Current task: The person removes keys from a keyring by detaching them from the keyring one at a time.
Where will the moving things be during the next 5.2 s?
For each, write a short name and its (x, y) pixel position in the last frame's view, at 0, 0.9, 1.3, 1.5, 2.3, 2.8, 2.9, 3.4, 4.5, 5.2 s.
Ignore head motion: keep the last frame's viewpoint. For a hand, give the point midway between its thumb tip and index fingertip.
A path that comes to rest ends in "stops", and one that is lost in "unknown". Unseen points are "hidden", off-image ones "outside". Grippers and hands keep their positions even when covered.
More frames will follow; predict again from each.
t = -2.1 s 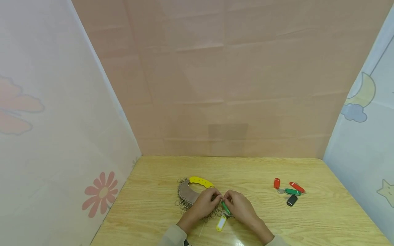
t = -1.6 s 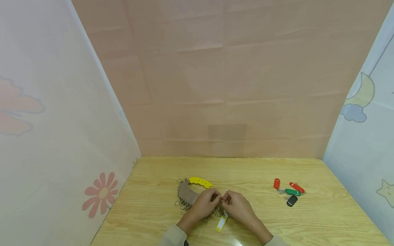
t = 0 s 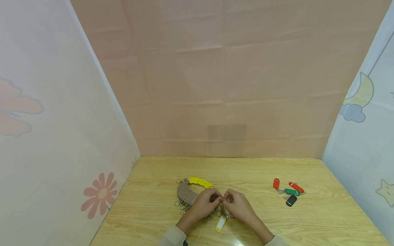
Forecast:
key with light green tag: (223, 207) (223, 206) (223, 206) (223, 207) (222, 206) (223, 206) (223, 205) (226, 202) (241, 192) (254, 186)
right hand: (227, 205) (225, 205) (226, 205) (226, 205) (226, 206) (226, 205) (226, 204) (229, 201) (245, 190) (260, 184)

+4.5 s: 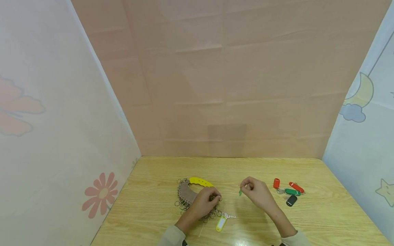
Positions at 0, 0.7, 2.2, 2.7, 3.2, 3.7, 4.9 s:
key with light green tag: (241, 192) (254, 186) (287, 187) (287, 192) (283, 191) hidden (283, 191)
left hand: (225, 200) (223, 199) (219, 198) (219, 198) (218, 198) (217, 198) (224, 211)
right hand: (245, 190) (261, 183) (296, 182) (293, 185) (290, 185) (279, 187) (237, 208)

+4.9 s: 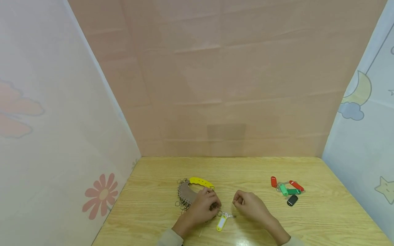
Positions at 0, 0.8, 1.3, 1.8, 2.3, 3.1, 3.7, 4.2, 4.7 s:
key with yellow tag: (222, 221) (219, 224) (221, 221) (223, 219) (222, 205) (223, 212) stops
right hand: (237, 207) (225, 218) (225, 219) (227, 216) (227, 209) stops

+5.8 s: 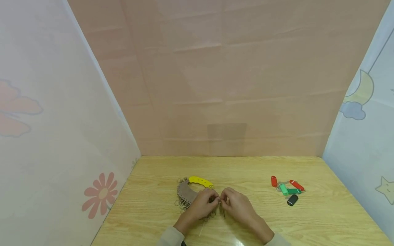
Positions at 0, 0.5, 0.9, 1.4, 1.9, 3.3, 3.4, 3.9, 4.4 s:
key with yellow tag: (223, 210) (223, 209) (223, 209) (223, 209) (223, 209) (225, 202) (225, 202) (223, 201) (222, 201)

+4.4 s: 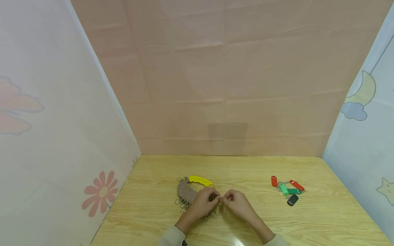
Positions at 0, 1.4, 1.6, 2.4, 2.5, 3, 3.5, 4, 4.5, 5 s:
key with yellow tag: (222, 200) (221, 199) (221, 199) (221, 196) (221, 198) (223, 202) (226, 200) (231, 198) (240, 189) (253, 182)
right hand: (226, 204) (225, 204) (225, 204) (225, 205) (225, 205) (228, 202) (230, 200) (235, 196) (246, 188) (260, 180)

